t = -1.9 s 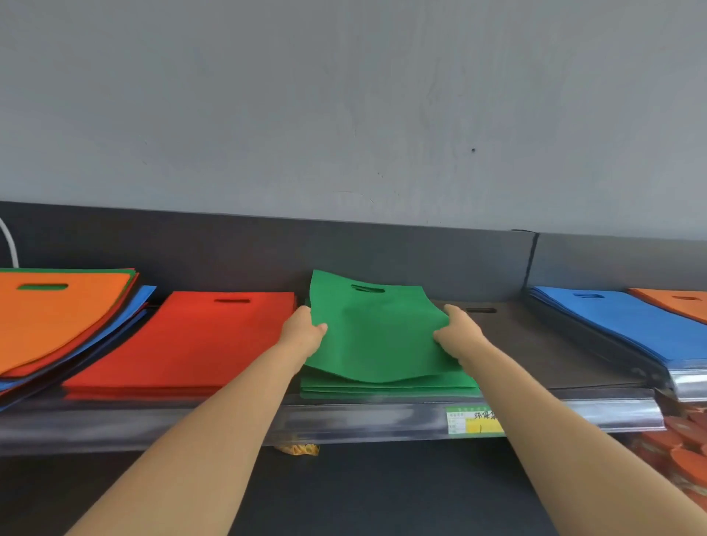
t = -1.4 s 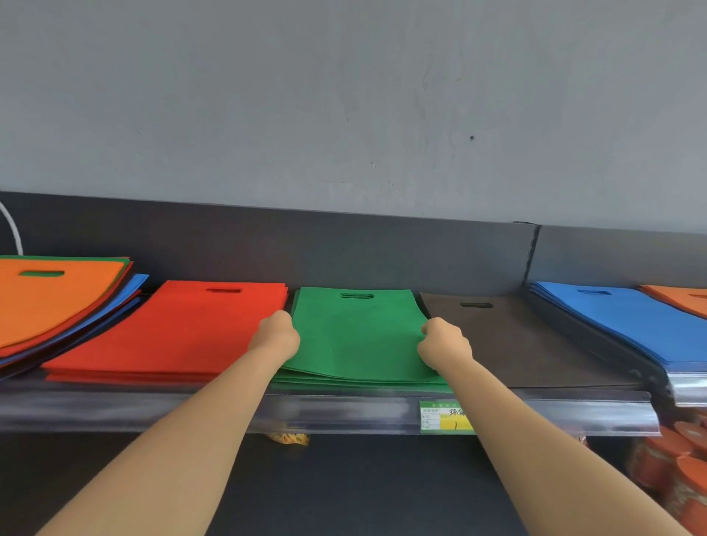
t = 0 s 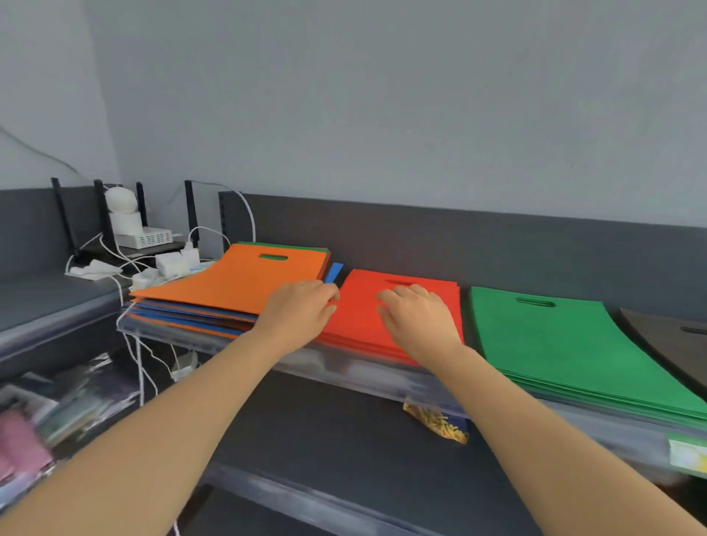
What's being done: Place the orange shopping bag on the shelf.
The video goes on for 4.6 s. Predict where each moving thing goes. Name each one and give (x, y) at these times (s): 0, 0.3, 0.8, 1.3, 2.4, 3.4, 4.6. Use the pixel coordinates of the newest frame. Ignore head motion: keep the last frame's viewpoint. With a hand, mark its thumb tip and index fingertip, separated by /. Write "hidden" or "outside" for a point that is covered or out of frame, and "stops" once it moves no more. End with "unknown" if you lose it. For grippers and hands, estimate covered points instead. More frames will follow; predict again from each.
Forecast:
orange shopping bag: (245, 279) (245, 279) (245, 279) (273, 278) (297, 264) outside outside
left hand: (336, 297)/(339, 292) (245, 300)/(251, 293) (199, 302)/(213, 290) (209, 283)/(200, 288) (248, 277)/(257, 274) (706, 315)/outside outside
right hand: (383, 310)/(386, 309) (280, 300)/(276, 289) (222, 306)/(230, 299) (238, 292)/(245, 292) (303, 286)/(303, 271) outside outside

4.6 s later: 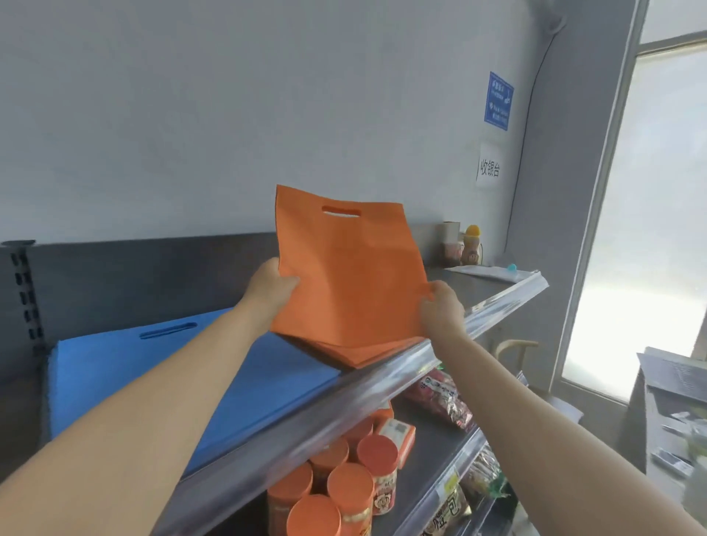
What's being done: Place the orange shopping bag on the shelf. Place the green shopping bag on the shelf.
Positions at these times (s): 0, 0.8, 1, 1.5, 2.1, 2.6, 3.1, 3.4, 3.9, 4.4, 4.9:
orange shopping bag: (348, 276) (328, 307) (328, 314) (321, 320) (316, 305) stops
left hand: (296, 279)/(304, 277) (317, 310)/(308, 301) (324, 313)/(299, 298) (328, 327)/(299, 317) (342, 313)/(329, 307) (9, 437)/outside unknown
right hand: (430, 301)/(421, 289) (421, 290)/(407, 280) (419, 290)/(402, 276) (418, 308)/(407, 306) (388, 305)/(376, 302) (181, 373)/(168, 332) unknown

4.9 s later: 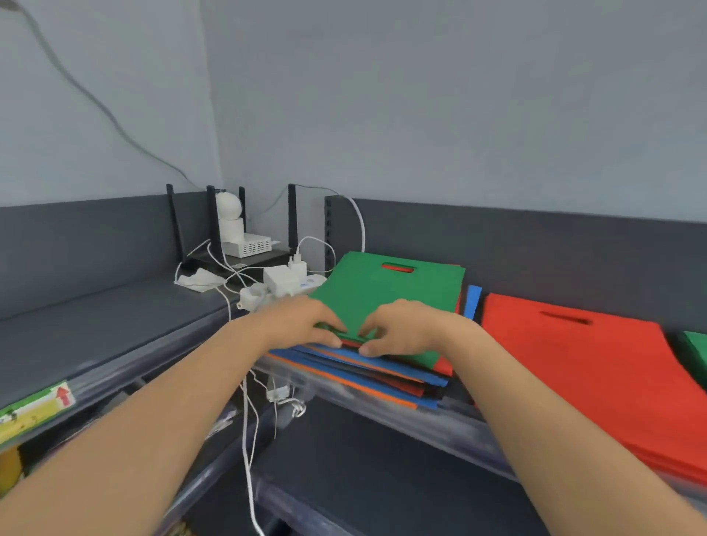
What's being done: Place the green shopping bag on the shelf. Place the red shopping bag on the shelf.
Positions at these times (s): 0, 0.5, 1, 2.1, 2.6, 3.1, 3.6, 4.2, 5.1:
green shopping bag: (387, 293) (379, 296) (389, 290) (657, 316) outside outside outside outside outside
left hand: (341, 341)/(353, 328) (346, 322)/(334, 332) (383, 302)/(373, 304) (582, 344)/(523, 310) outside outside outside outside (385, 342)/(385, 336)
right hand: (357, 350)/(358, 332) (385, 336)/(373, 334) (451, 306)/(465, 294) outside outside outside outside outside (454, 351)/(444, 332)

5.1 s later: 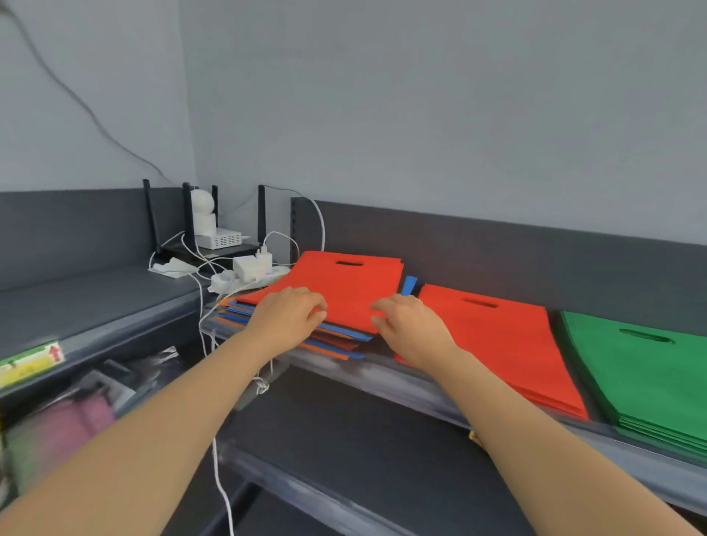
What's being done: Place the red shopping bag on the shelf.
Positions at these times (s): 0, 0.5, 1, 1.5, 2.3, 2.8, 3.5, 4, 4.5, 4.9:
red shopping bag: (337, 287) (337, 287) (344, 284) (344, 282) (338, 288) (440, 256) (474, 329) (473, 333) (481, 337) (484, 340)
left hand: (325, 307)/(327, 305) (306, 315)/(313, 308) (308, 300)/(296, 306) (315, 303)/(299, 301) (313, 292)/(312, 308) (368, 266)/(356, 267) (410, 317)/(421, 307) (413, 322)/(421, 319) (431, 331)/(420, 325) (414, 304)/(418, 308)
right hand: (375, 313)/(372, 302) (321, 305)/(326, 306) (313, 307)/(327, 306) (338, 285)/(342, 287) (367, 304)/(365, 294) (486, 302)/(489, 277) (560, 352)/(556, 338) (541, 365)/(546, 367) (538, 365)/(552, 370) (471, 330)/(476, 325)

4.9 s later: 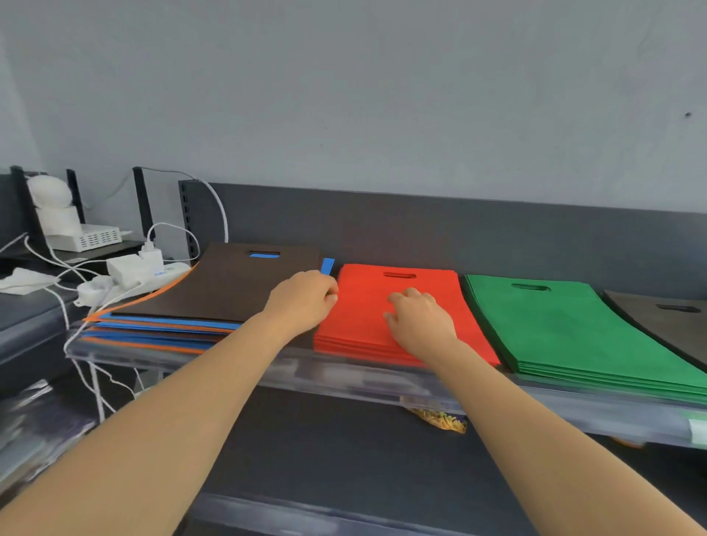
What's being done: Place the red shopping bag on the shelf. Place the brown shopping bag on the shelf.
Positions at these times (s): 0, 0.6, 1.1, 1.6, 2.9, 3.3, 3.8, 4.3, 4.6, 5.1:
brown shopping bag: (234, 284) (234, 284) (234, 272) (237, 268) (407, 274) (684, 373) outside outside outside outside
left hand: (330, 288)/(335, 291) (203, 326)/(213, 309) (210, 298)/(192, 310) (199, 276)/(192, 292) (347, 281)/(336, 269) (577, 352)/(564, 296) (684, 319)/(684, 314) outside/(704, 313) outside/(696, 305) outside/(689, 338)
right hand: (388, 306)/(393, 300) (221, 320)/(234, 315) (258, 296)/(249, 295) (310, 258)/(311, 282) (478, 312)/(468, 279) outside outside outside outside outside

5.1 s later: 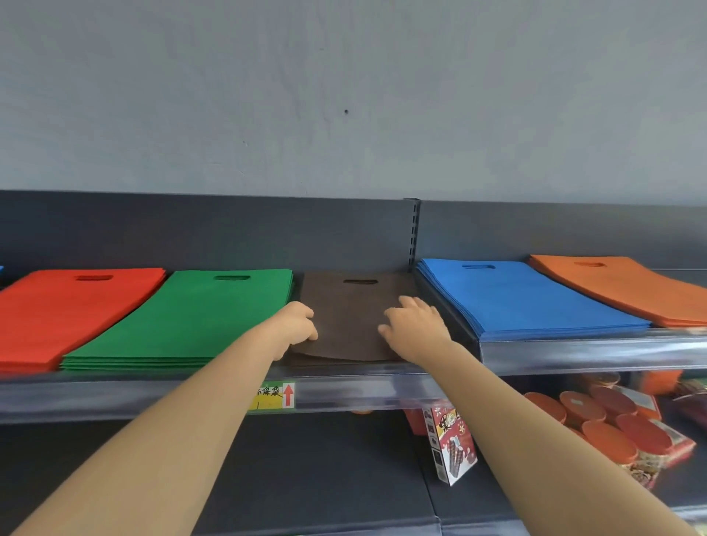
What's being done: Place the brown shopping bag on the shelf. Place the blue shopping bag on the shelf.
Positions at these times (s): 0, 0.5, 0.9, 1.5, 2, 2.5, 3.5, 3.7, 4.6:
blue shopping bag: outside outside outside outside outside outside outside outside (18, 267)
left hand: (310, 336)/(309, 311) (316, 319)/(322, 304) (176, 308)/(183, 299) outside outside outside outside outside outside
right hand: (383, 324)/(390, 319) (368, 319)/(372, 315) (231, 303)/(242, 307) outside outside outside outside outside outside

